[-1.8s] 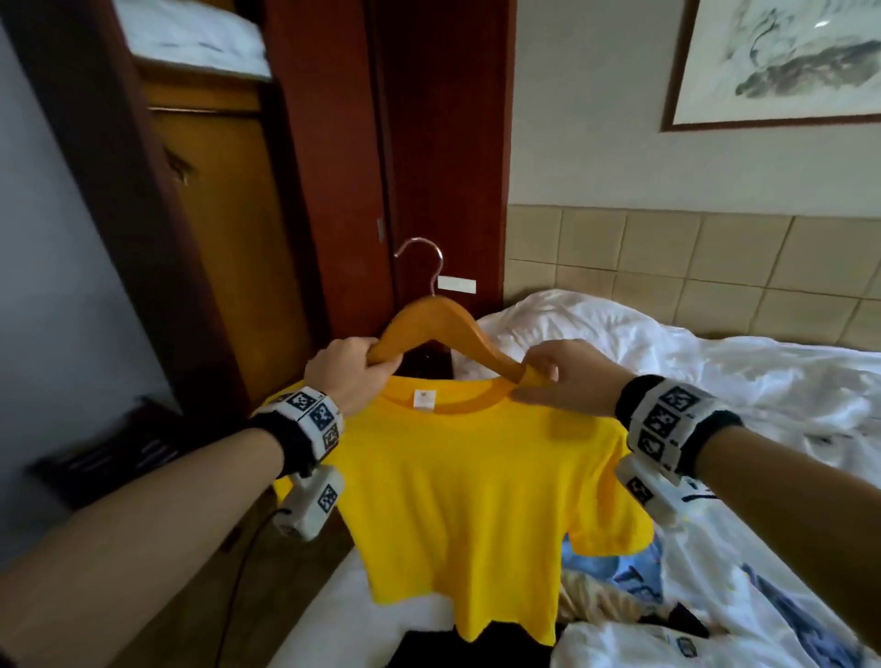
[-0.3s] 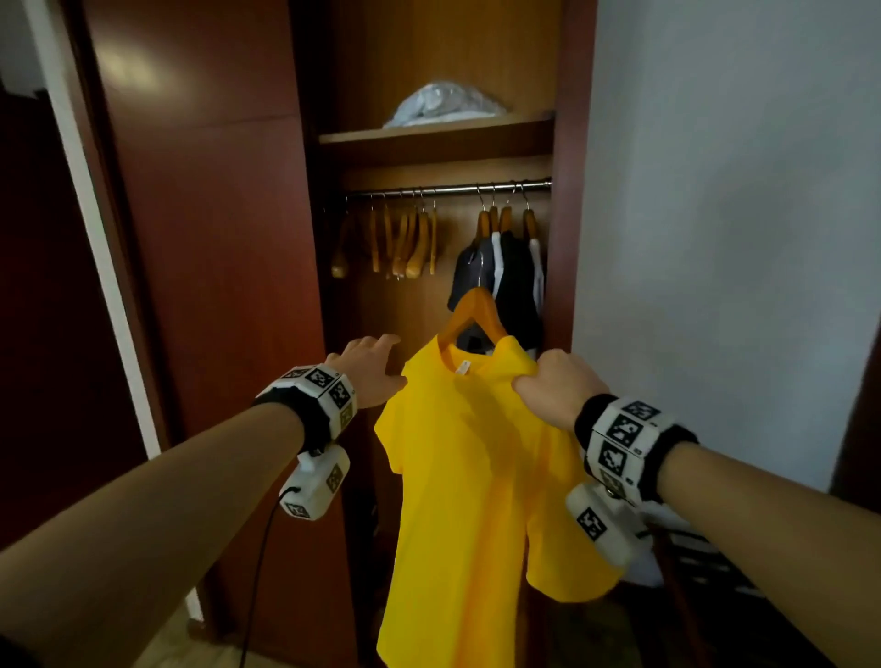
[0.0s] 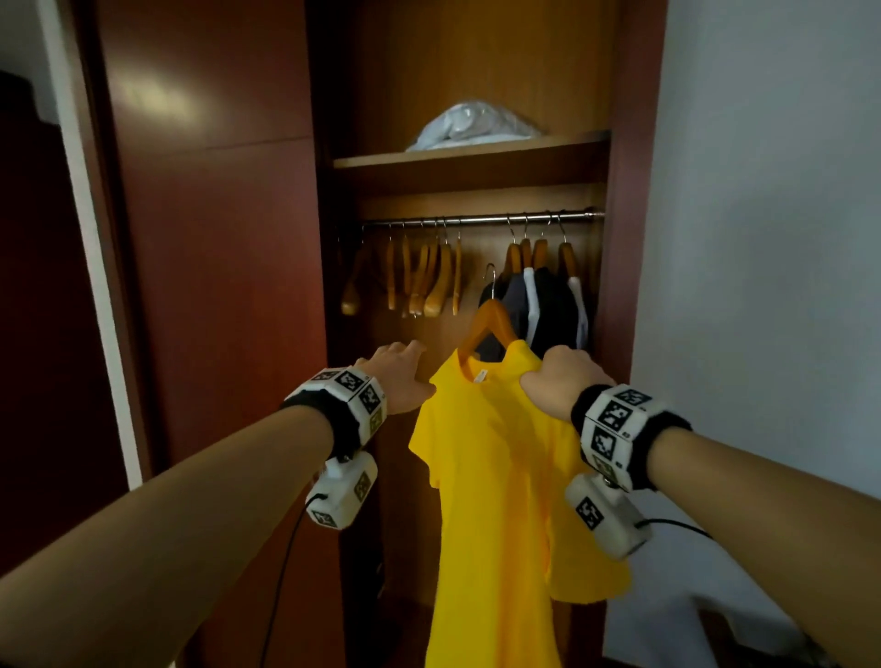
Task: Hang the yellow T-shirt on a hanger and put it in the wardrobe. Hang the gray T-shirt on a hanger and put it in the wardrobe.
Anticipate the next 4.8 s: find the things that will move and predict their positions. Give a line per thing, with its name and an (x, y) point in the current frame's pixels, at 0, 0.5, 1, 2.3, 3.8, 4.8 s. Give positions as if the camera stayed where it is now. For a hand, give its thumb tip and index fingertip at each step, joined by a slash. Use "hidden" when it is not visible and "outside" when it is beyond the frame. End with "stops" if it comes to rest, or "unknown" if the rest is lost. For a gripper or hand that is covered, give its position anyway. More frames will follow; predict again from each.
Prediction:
plain yellow T-shirt: (502, 496) (467, 358) (470, 335) (454, 361) hidden hidden
wooden hanger: (491, 318) (473, 252) (464, 251) (458, 254) hidden hidden
thin wooden hanger: (457, 270) (457, 270) (457, 270) (454, 248) hidden hidden
left hand: (434, 385)/(425, 342) (426, 313)/(423, 288) (445, 292)/(445, 268) (435, 292)/(433, 277) unknown
right hand: (532, 376)/(548, 385) (484, 285)/(500, 279) (479, 278)/(486, 285) (453, 280)/(462, 282) unknown

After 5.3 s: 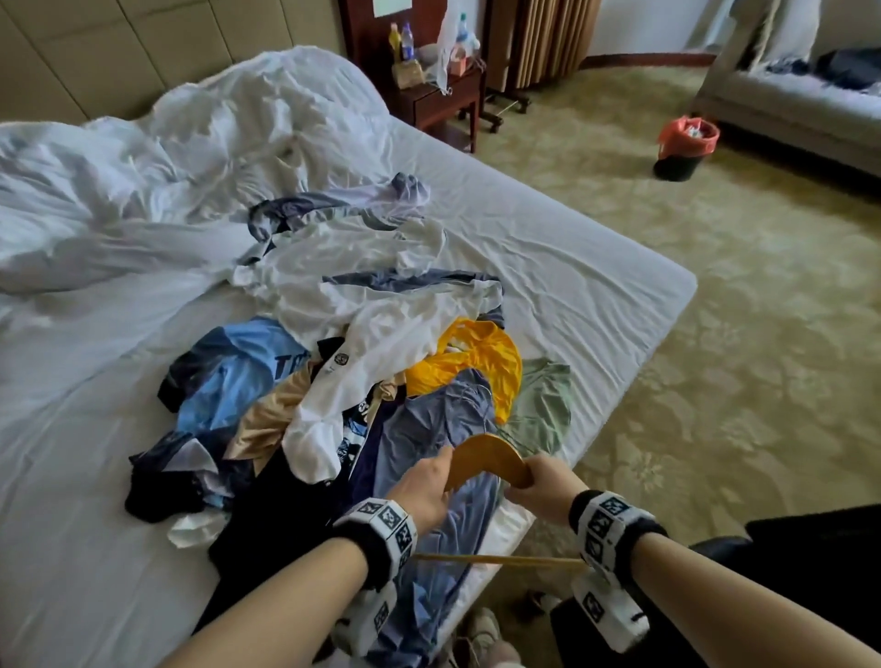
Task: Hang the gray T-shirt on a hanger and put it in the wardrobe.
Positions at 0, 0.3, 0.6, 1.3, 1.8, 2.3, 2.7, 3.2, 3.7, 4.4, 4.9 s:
thin wooden hanger: (486, 456) (474, 415) (470, 392) (454, 353) (430, 358) (400, 325) (308, 234) (286, 166) (297, 171) (299, 179) (314, 89)
gray T-shirt: (438, 448) (438, 448) (438, 448) (443, 487) (442, 473) (394, 436) (324, 370) (238, 294) (238, 316) (266, 316) (236, 317)
left hand: (448, 485)/(452, 455) (448, 440)/(448, 417) (446, 404)/(455, 389) (434, 400)/(432, 387) (437, 391)/(438, 391) (404, 342)/(384, 349) (287, 306)/(262, 311) (125, 168)/(144, 183) outside/(46, 233) (68, 231)/(80, 254) (104, 228)/(79, 266)
right hand: (510, 491)/(526, 495) (485, 443)/(500, 444) (458, 380)/(471, 405) (455, 379)/(461, 372) (434, 376)/(438, 373) (426, 344)/(420, 335) (342, 257)/(354, 249) (327, 185)/(335, 183) (343, 197)/(339, 191) (334, 202)/(346, 195) (301, 111)/(292, 124)

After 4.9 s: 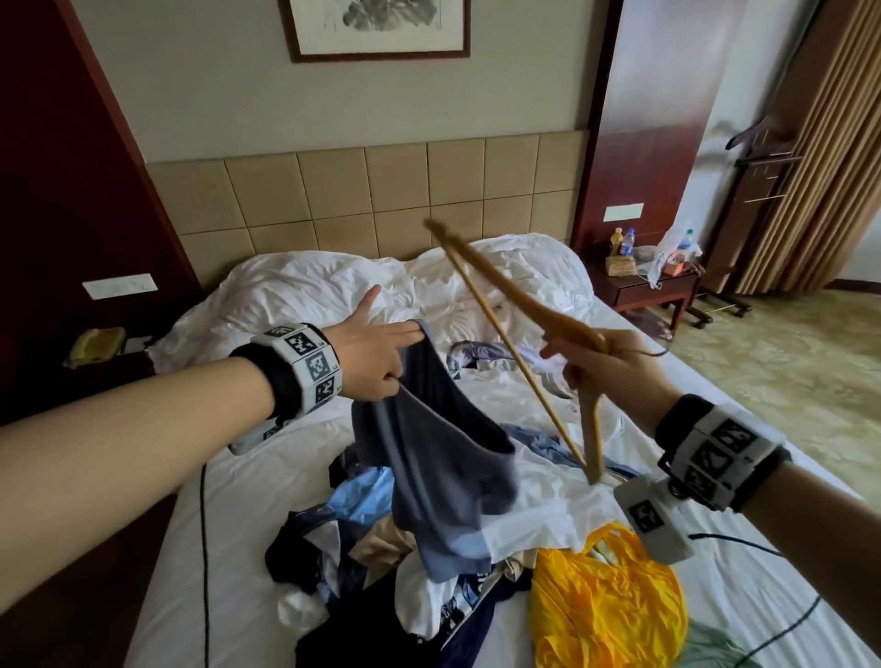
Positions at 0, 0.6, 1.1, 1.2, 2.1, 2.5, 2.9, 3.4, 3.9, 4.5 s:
thin wooden hanger: (571, 333) (501, 315) (547, 379) (546, 388) (520, 300) (529, 271) (558, 256) (553, 266) (501, 286) (465, 244)
gray T-shirt: (438, 461) (433, 465) (460, 462) (473, 471) (486, 478) (493, 448) (515, 428) (510, 445) (493, 460) (476, 445)
left hand: (396, 377)/(370, 394) (395, 368)/(370, 388) (353, 368)/(322, 369) (363, 365)/(334, 372) (430, 354)/(429, 316) (398, 346)/(380, 340) (325, 443)/(314, 433) (303, 419)/(288, 454) (402, 338)/(411, 283) (459, 264)/(442, 262)
right hand: (556, 344)/(545, 351) (486, 317)/(461, 320) (534, 384)/(531, 404) (534, 393)/(544, 418) (491, 262)/(508, 307) (503, 237)/(521, 271) (532, 220)/(548, 253) (532, 230)/(544, 267) (477, 252)/(496, 286) (539, 337)/(572, 339)

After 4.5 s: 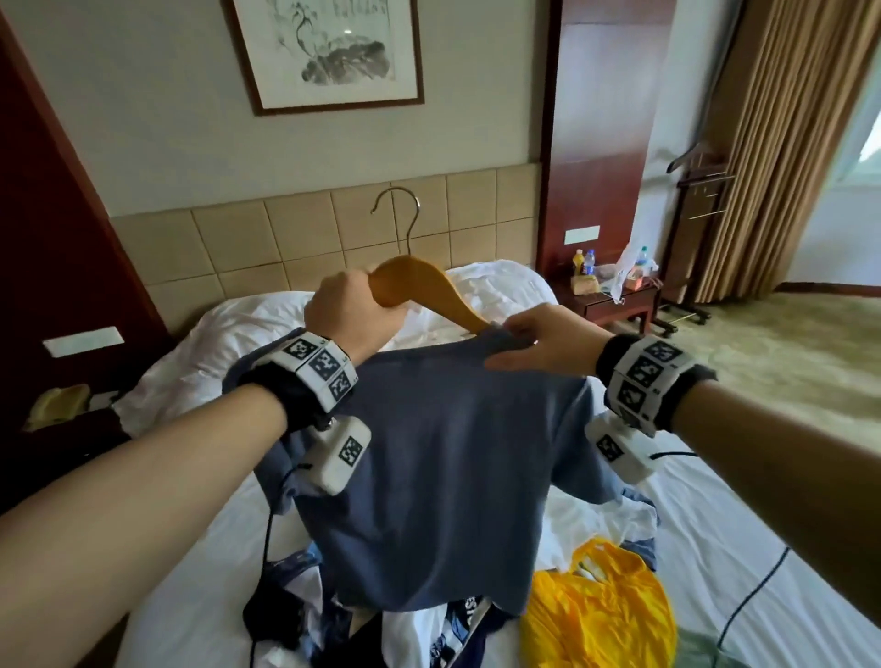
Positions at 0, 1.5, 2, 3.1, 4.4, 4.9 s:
thin wooden hanger: (410, 280) (396, 276) (403, 268) outside hidden hidden
gray T-shirt: (434, 468) (434, 454) (453, 456) outside hidden hidden
left hand: (406, 298)/(390, 298) (389, 289)/(391, 274) (370, 334)/(356, 283) unknown
right hand: (485, 360)/(515, 359) (523, 354)/(526, 314) (492, 325)/(491, 328) outside unknown

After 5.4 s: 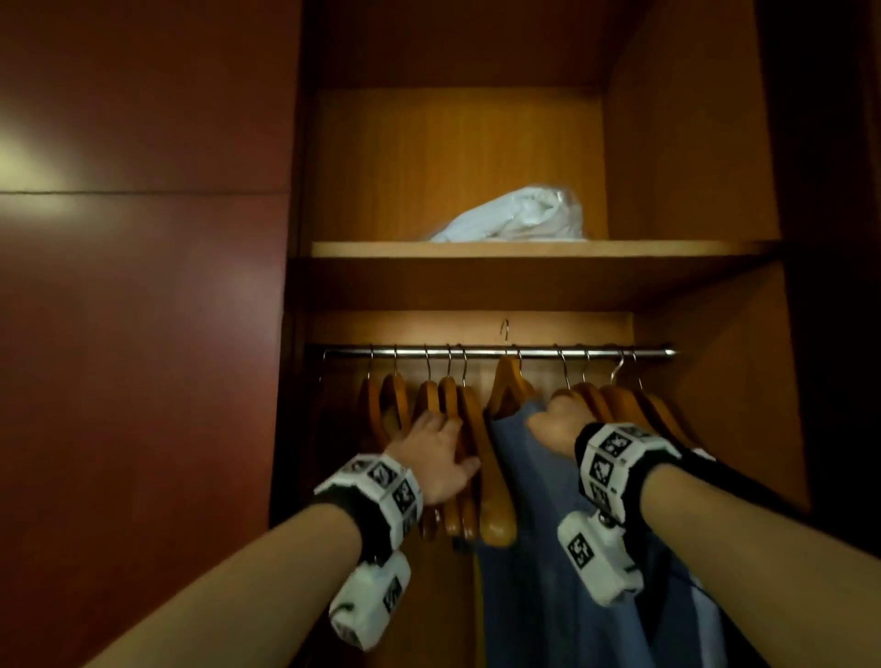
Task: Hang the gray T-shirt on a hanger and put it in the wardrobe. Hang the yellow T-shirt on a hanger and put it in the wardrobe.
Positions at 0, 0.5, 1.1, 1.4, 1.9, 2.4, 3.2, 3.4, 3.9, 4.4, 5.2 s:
thin wooden hanger: (508, 380) (499, 404) (503, 408) (503, 408) (503, 408) (503, 408) hidden hidden hidden hidden hidden
gray T-shirt: (544, 551) (529, 575) (525, 626) (525, 626) (525, 626) (525, 626) hidden hidden hidden hidden hidden
thick wooden hanger: (478, 434) (478, 434) (475, 432) (478, 406) (523, 446) (787, 653) hidden hidden hidden hidden hidden
left hand: (482, 454)/(463, 412) (475, 478)/(464, 436) (472, 488)/(465, 460) (471, 486)/(463, 459) (502, 494)/(472, 442) outside unknown
right hand: (538, 403)/(541, 416) (514, 453)/(526, 447) (483, 499)/(501, 477) (497, 472)/(519, 452) (581, 558)/(599, 546) outside unknown

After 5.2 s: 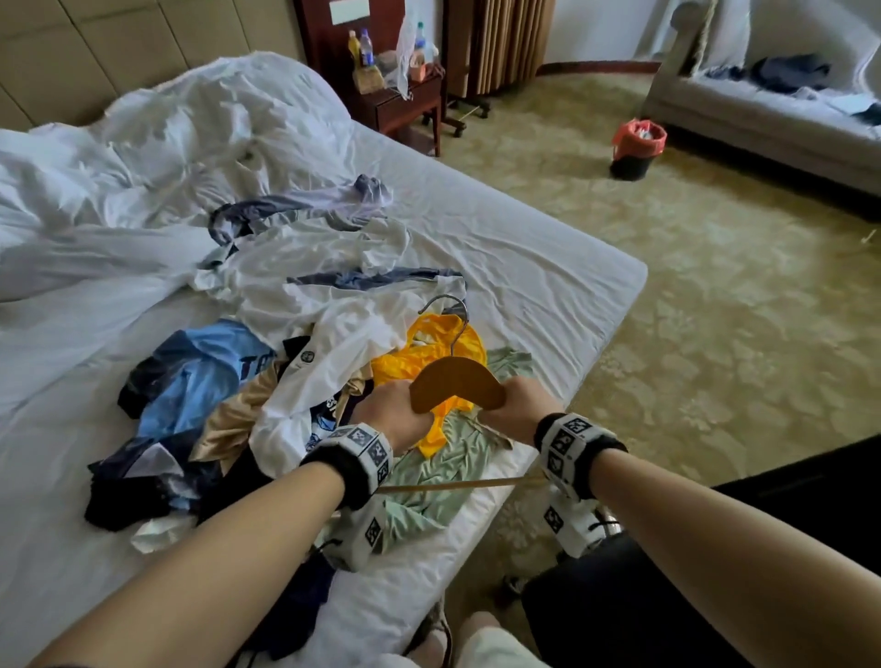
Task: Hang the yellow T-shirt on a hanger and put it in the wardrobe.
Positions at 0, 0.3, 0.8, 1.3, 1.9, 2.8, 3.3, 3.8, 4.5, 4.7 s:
thick wooden hanger: (456, 380) (453, 355) (475, 309) (461, 329) (424, 325) (339, 168) outside outside (200, 49) outside
yellow T-shirt with print: (434, 358) (434, 358) (434, 358) (433, 373) (431, 329) (303, 240) (217, 236) (235, 227) (186, 198) (187, 187)
left hand: (428, 414)/(415, 419) (434, 376)/(432, 371) (431, 336)/(435, 310) (414, 373)/(420, 371) (424, 354)/(421, 362) (242, 60)/(246, 89) (138, 67)/(118, 79) (142, 133)/(86, 133) outside (127, 90)/outside
right hand: (485, 416)/(504, 421) (440, 360)/(450, 361) (461, 293)/(462, 321) (455, 328)/(459, 337) (430, 336)/(431, 344) (333, 188)/(334, 185) (250, 8)/outside outside (182, 97)/(179, 91) (161, 37)/(150, 32)

